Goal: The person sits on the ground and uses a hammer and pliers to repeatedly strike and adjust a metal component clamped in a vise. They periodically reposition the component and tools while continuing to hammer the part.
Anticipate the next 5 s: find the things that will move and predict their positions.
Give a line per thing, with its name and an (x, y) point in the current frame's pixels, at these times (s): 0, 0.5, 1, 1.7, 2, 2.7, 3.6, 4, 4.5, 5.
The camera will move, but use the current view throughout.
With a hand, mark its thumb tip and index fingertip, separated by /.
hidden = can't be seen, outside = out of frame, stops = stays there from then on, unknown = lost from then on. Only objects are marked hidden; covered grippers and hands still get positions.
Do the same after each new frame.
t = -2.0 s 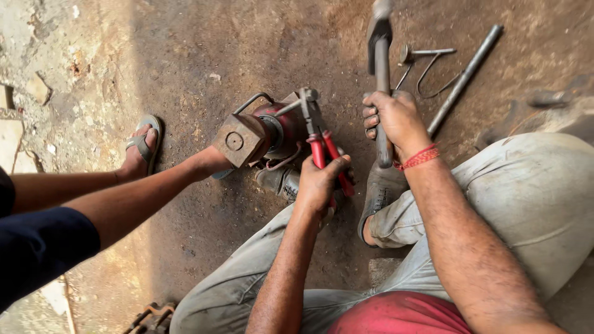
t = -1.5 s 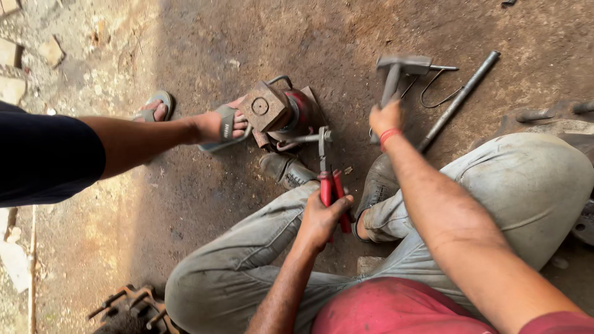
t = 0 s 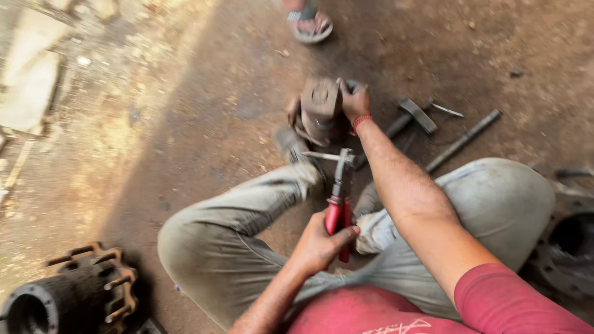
hammer with grey handle: (405, 121) (405, 121) (405, 121) (405, 121) (419, 115) (417, 118) (418, 108) (424, 100) (399, 128) (377, 152)
red-handled pliers: (340, 199) (374, 195) (367, 182) (366, 181) (362, 188) (370, 192) (364, 195) (362, 192) (362, 192) (356, 182)
pointed steel bolt: (327, 156) (369, 151) (360, 142) (361, 137) (358, 145) (361, 149) (355, 155) (353, 152) (354, 152) (344, 146)
rusty red bottle jack: (321, 113) (346, 95) (351, 74) (341, 80) stops
left hand: (360, 230)/(353, 230) (389, 225)/(380, 224) (383, 209)/(377, 202) (379, 211)/(374, 205) (372, 212)/(364, 204) (372, 214)/(364, 207) (376, 214)/(368, 216) (373, 212)/(364, 209) (371, 217)/(362, 214) (367, 208)/(361, 207)
right hand: (334, 78)/(339, 90) (378, 67)/(373, 82) (360, 36)/(363, 45) (393, 124)/(392, 128) (383, 109)/(384, 108) (359, 126)/(359, 126) (385, 119)/(401, 127) (397, 104)/(395, 108) (388, 154)/(387, 149) (382, 148)/(381, 143)

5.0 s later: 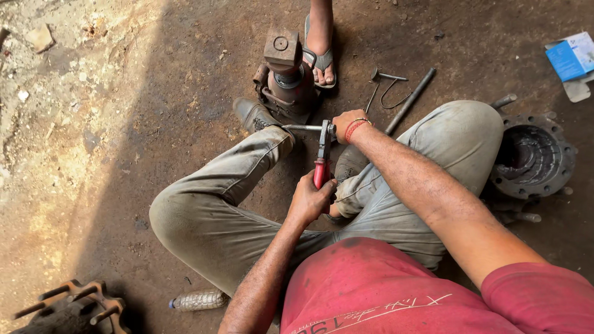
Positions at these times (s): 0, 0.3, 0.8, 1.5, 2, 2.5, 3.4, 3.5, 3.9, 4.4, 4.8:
hammer with grey handle: (340, 139) (334, 138) (334, 136) (335, 138) (356, 113) (361, 113) (364, 114) (365, 114) (367, 112) (364, 116) (364, 117)
red-handled pliers: (322, 160) (323, 156) (316, 143) (314, 133) (314, 119) (319, 100) (319, 98) (319, 96) (316, 96) (321, 95) (318, 100)
pointed steel bolt: (307, 127) (312, 122) (312, 108) (308, 102) (325, 86) (332, 69) (332, 69) (331, 67) (330, 66) (329, 62) (335, 60)
left hand: (335, 181)/(329, 183) (335, 174)/(331, 174) (328, 152)/(322, 155) (333, 150)/(321, 142) (317, 140)/(311, 127) (321, 122)/(315, 111) (318, 120)/(312, 113) (318, 120)/(311, 116) (315, 118)/(310, 114) (328, 119)/(315, 100) (326, 126)/(319, 115)
right hand: (343, 134)/(343, 131) (344, 134)/(343, 130) (342, 131)/(341, 128) (345, 134)/(344, 131) (336, 123)/(336, 124) (341, 126)/(342, 129) (342, 125)/(342, 128) (342, 125)/(343, 128) (341, 123)/(341, 126) (337, 124)/(337, 127) (337, 120)/(337, 123)

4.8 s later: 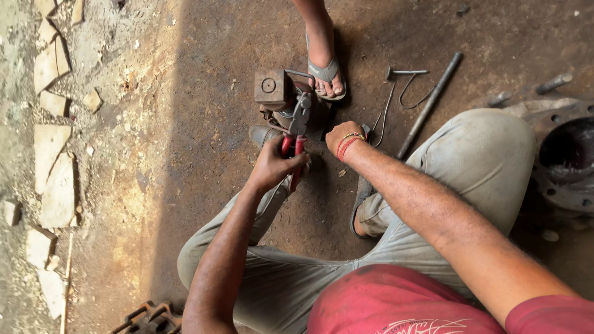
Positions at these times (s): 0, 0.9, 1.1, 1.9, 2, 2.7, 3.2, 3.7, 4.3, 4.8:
hammer with grey handle: (363, 131) (340, 156) (341, 156) hidden hidden (335, 160) (335, 166) (352, 177) (367, 152) (381, 154)
red-handled pliers: (295, 135) (309, 156) (311, 154) (308, 148) (308, 148) (287, 160) (245, 198) (260, 155) (323, 132) (363, 143)
pointed steel bolt: (302, 95) (302, 121) (304, 122) (306, 117) (306, 117) (277, 121) (229, 159) (275, 124) (331, 104) (389, 106)
left hand: (306, 157)/(301, 147) (311, 175)/(300, 167) (312, 176)/(301, 164) (316, 166)/(308, 163) (314, 164)/(308, 160) (293, 176)/(279, 172) (239, 208)/(231, 209) (252, 169)/(242, 173) (316, 154)/(309, 148) (343, 158)/(344, 143)
right hand: (335, 140)/(337, 143) (343, 150)/(346, 147) (344, 148)/(346, 145) (342, 144)/(343, 145) (341, 144)/(343, 145) (339, 149)/(339, 146) (339, 157)/(338, 151) (364, 171)/(362, 167) (375, 162)/(378, 163) (377, 178)/(379, 180)

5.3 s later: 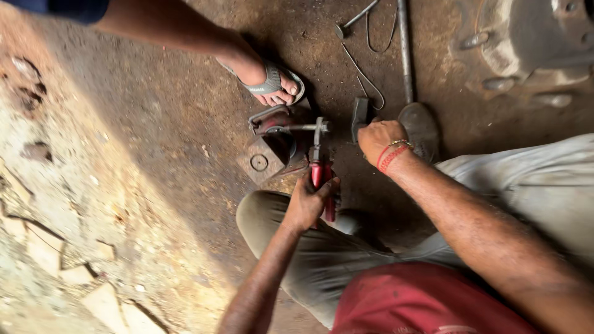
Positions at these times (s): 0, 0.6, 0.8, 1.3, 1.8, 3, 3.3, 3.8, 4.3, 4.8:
hammer with grey handle: (362, 122) (362, 116) (362, 117) (368, 133) (522, 129) (379, 134) (402, 131) (513, 147) (454, 115) (376, 134)
pointed steel bolt: (303, 127) (299, 127) (297, 126) (287, 131) (294, 129) (293, 133) (291, 131) (288, 131) (290, 124) (287, 123)
right hand: (371, 142)/(372, 143) (370, 140)/(371, 144) (370, 141)/(372, 144) (400, 147)/(398, 149) (465, 157)/(462, 168) (374, 187)/(376, 185) (377, 189)/(378, 185) (467, 159)/(472, 151) (412, 170)/(413, 163) (367, 186)/(367, 180)

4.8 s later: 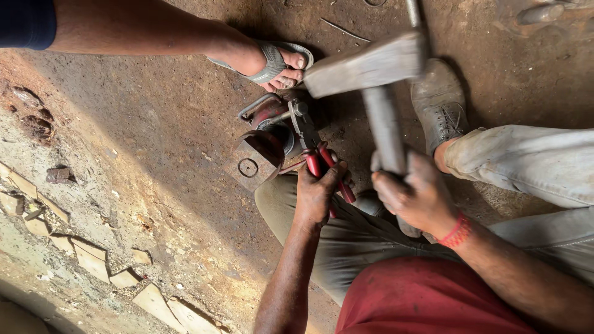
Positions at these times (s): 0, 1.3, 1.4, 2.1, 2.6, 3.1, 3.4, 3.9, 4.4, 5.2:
hammer with grey handle: (381, 116) (384, 108) (376, 117) (390, 110) (400, 104) (370, 116) (369, 132) (368, 156) (525, 92) (410, 102)
red-handled pliers: (314, 150) (317, 147) (318, 148) (318, 140) (315, 141) (312, 148) (312, 143) (303, 162) (366, 217) (338, 176)
pointed steel bolt: (281, 116) (285, 115) (285, 116) (284, 111) (284, 109) (283, 117) (282, 112) (278, 128) (340, 175) (310, 138)
left hand: (342, 165)/(336, 160) (345, 164)/(341, 166) (345, 164)/(341, 166) (343, 159)/(337, 156) (341, 161)/(338, 157) (340, 163)/(336, 161) (340, 161)/(335, 161) (329, 166)/(323, 165) (391, 245)/(384, 232) (369, 204)/(366, 202)
right hand: (377, 177)/(376, 171) (381, 179)/(379, 175) (375, 186)/(375, 182) (440, 181)/(441, 187) (391, 178)/(392, 175) (381, 184)/(382, 183) (507, 160)/(503, 168) (371, 194)/(374, 199) (476, 130)/(475, 123) (397, 148)/(399, 150)

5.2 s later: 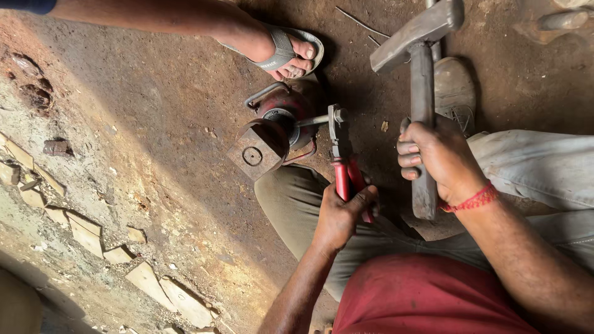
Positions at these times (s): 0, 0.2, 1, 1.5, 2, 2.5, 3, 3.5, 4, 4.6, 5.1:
hammer with grey handle: (421, 88) (411, 89) (378, 106) (363, 107) (380, 109) (397, 101) (397, 91) (394, 89) (384, 93) (374, 90) (385, 57)
red-handled pliers: (343, 160) (341, 156) (349, 161) (376, 139) (395, 129) (443, 129) (424, 129) (411, 130) (395, 119) (377, 116) (378, 107)
pointed steel bolt: (318, 120) (316, 118) (327, 122) (356, 86) (376, 80) (423, 58) (394, 63) (375, 69) (358, 68) (348, 63) (354, 55)
left hand: (372, 188)/(369, 187) (368, 185)/(368, 187) (377, 191)/(376, 195) (395, 184)/(400, 169) (412, 174)/(420, 157) (435, 170)/(428, 130) (414, 169)/(412, 138) (408, 171)/(406, 128) (402, 164)/(400, 129) (388, 155)/(388, 138) (393, 145)/(391, 128)
right hand: (405, 133)/(406, 136) (398, 127)/(400, 127) (379, 122)/(370, 119) (378, 117)/(375, 131) (425, 86)/(420, 102) (454, 60)/(446, 68) (458, 45)/(449, 57) (458, 47)/(451, 61) (447, 52)/(434, 69) (415, 82)/(404, 86) (399, 98)/(383, 98)

